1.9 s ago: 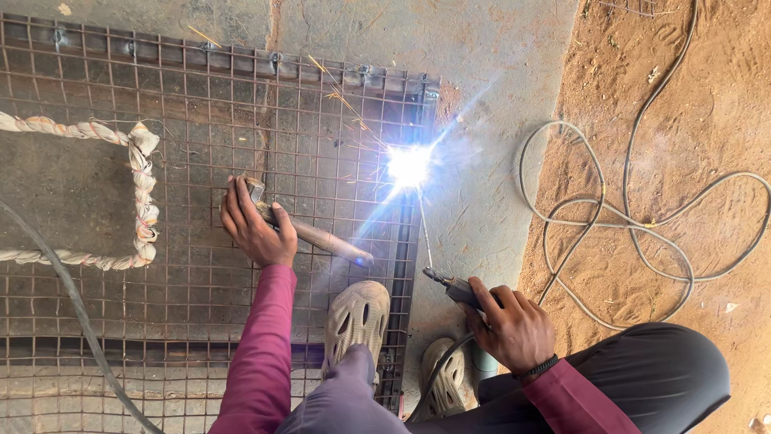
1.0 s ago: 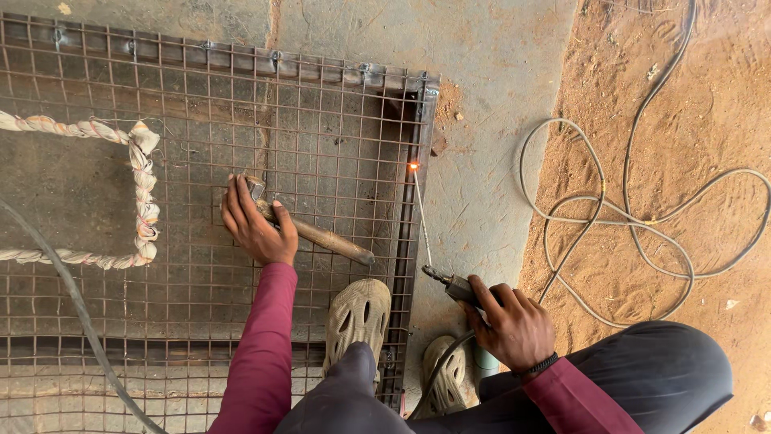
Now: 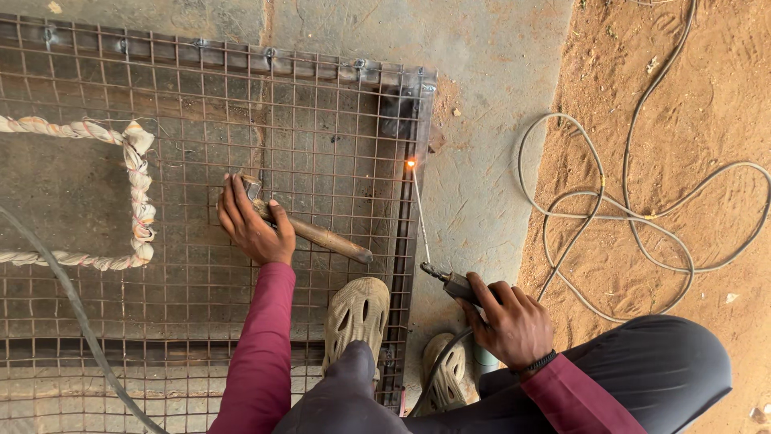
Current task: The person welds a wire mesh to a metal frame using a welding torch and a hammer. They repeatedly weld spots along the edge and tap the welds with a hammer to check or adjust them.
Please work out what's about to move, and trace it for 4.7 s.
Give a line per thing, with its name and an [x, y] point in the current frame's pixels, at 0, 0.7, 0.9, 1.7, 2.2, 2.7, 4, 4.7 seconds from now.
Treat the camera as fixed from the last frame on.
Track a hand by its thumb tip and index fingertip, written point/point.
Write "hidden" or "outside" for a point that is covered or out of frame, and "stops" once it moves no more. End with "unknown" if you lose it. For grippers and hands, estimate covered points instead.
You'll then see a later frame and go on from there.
black welding electrode holder with rod and cable: [461, 288] [455, 293] [456, 292] [457, 288] [456, 288] [454, 290] [455, 288] [446, 297]
right hand: [464, 305]/[472, 274] [461, 311]/[467, 275] [461, 310]/[468, 276] [454, 301]/[466, 274] [454, 300]/[465, 273] [452, 304]/[462, 275] [454, 300]/[466, 273] [449, 311]/[457, 277]

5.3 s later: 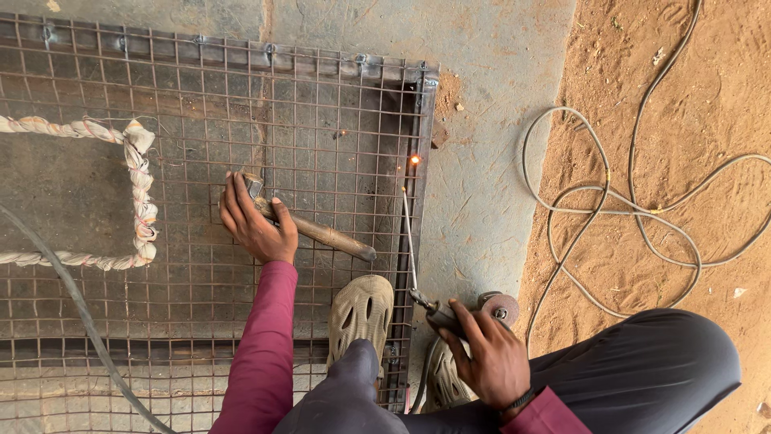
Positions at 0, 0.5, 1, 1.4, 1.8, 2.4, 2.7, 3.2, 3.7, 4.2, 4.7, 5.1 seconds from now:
black welding electrode holder with rod and cable: [447, 321] [452, 338] [457, 339] [456, 336] [457, 336] [454, 336] [455, 336] [454, 333] [452, 332] [451, 332] [453, 336] [451, 330]
right hand: [444, 332]/[455, 299] [451, 354]/[459, 318] [460, 357]/[465, 323] [457, 353]/[461, 320] [457, 354]/[460, 317] [455, 356]/[461, 321] [455, 353]/[461, 319] [460, 360]/[460, 318] [453, 352]/[460, 318] [455, 353]/[459, 318] [452, 355]/[461, 317] [451, 348]/[460, 315]

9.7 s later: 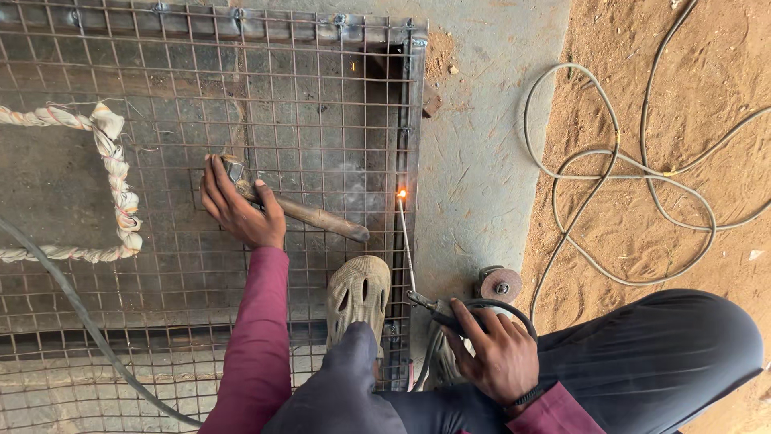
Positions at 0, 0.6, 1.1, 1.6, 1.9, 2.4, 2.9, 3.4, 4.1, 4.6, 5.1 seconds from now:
wooden-handled hammer: [283, 206] [284, 208] [285, 207] [285, 207] [284, 207] [286, 208] [284, 207] [283, 206] [281, 214] [233, 213] [357, 236]
black welding electrode holder with rod and cable: [447, 315] [448, 314] [446, 316] [449, 314] [446, 311] [448, 315] [448, 312] [452, 308] [509, 281] [513, 277] [515, 277]
left hand: [260, 180]/[214, 157] [260, 179]/[214, 156] [261, 182]/[216, 157] [260, 180]/[215, 157] [259, 180]/[214, 156] [257, 179]/[214, 156] [257, 178]/[214, 156] [257, 179]/[213, 155] [298, 212]/[248, 220] [251, 242]/[248, 250] [361, 252]/[358, 262]
right hand: [449, 335]/[457, 300] [448, 330]/[456, 299] [447, 333]/[456, 300] [447, 330]/[458, 298] [446, 328]/[456, 297] [450, 335]/[458, 298] [448, 331]/[457, 296] [448, 323]/[460, 293] [497, 287]/[516, 262] [501, 283]/[516, 258] [503, 281]/[520, 253]

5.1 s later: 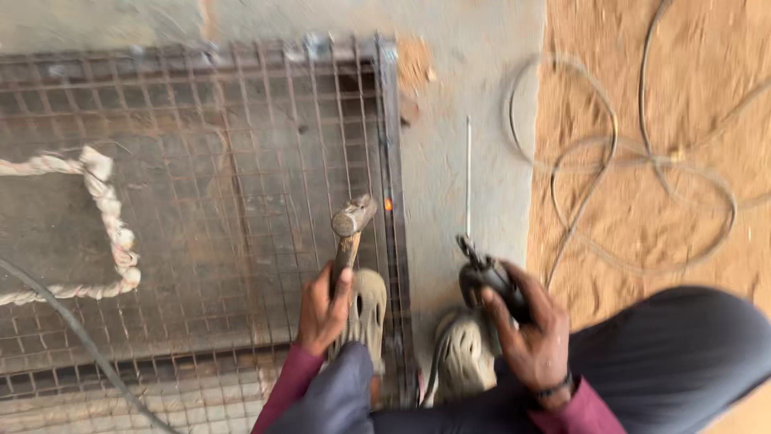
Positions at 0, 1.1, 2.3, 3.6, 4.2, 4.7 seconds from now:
wooden-handled hammer: [346, 251] [372, 243] [256, 270] [351, 322] [357, 394] [416, 371]
black welding electrode holder with rod and cable: [500, 286] [502, 278] [504, 240] [518, 428] [461, 263] [462, 269]
left hand: [348, 267]/[350, 275] [374, 262]/[357, 257] [257, 285]/[232, 285] [367, 325]/[355, 316] [374, 406]/[368, 400] [398, 401]/[389, 394]
right hand: [488, 291]/[504, 260] [484, 285]/[499, 256] [502, 259]/[504, 240] [498, 405]/[521, 382] [456, 267]/[464, 235] [401, 345]/[406, 355]

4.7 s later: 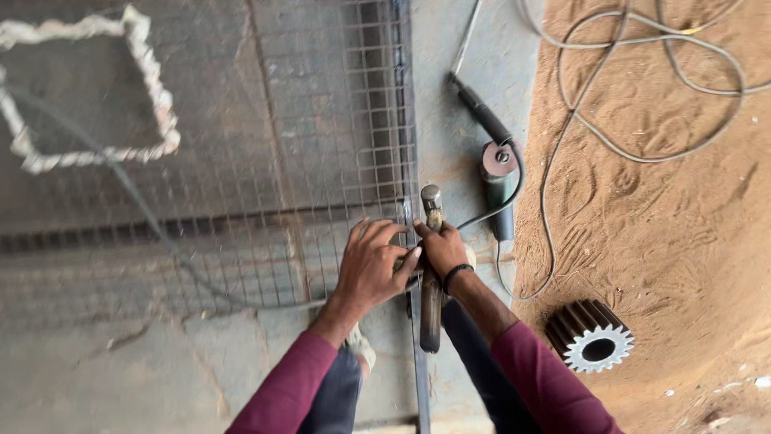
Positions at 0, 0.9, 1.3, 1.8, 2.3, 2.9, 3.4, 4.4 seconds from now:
wooden-handled hammer: [431, 247] [439, 133] [426, 178] [418, 166] [418, 200] [429, 228] [444, 232] [409, 169]
left hand: [418, 253]/[408, 253] [360, 169]/[335, 130] [360, 167]/[334, 127] [360, 165]/[334, 124] [358, 161]/[332, 121] [357, 159]/[330, 119] [355, 158]/[326, 119] [344, 152]/[325, 117]
right hand: [418, 221]/[422, 234] [437, 149]/[428, 172] [421, 189]/[416, 199] [418, 173]/[420, 198] [419, 215]/[413, 226] [428, 233]/[421, 238] [428, 242]/[421, 245] [405, 178]/[401, 189]

